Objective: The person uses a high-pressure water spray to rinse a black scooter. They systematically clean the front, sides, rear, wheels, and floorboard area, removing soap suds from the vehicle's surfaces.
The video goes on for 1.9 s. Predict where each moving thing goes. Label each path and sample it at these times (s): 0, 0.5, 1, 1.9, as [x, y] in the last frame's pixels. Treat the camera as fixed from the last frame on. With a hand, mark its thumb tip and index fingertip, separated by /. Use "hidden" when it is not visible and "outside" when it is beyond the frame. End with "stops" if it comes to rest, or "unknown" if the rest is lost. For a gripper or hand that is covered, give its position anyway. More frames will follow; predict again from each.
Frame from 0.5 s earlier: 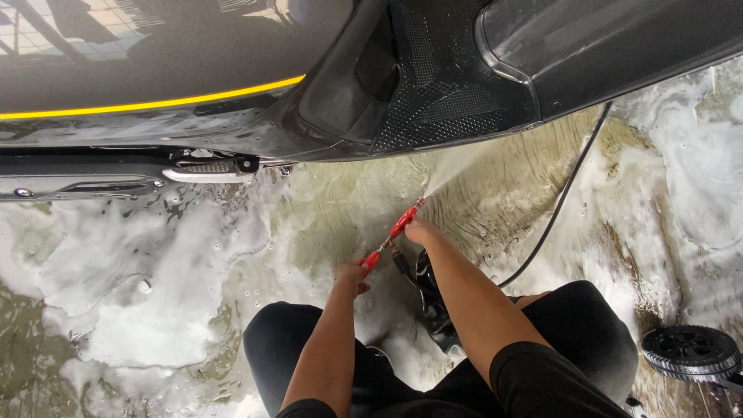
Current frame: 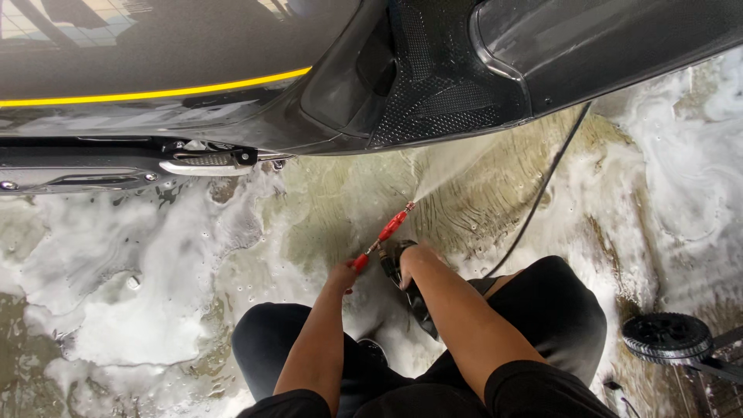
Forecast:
red water spray gun: [381, 238] [380, 202] [400, 240] [401, 306]
black water hose: [536, 204] [540, 201] [544, 213] [610, 171]
left hand: [358, 264]/[360, 260] [368, 230]/[360, 230] [387, 274]/[383, 251] [404, 218]/[410, 194]
right hand: [407, 290]/[424, 267] [433, 249]/[437, 236] [428, 261]/[433, 250] [453, 268]/[467, 207]

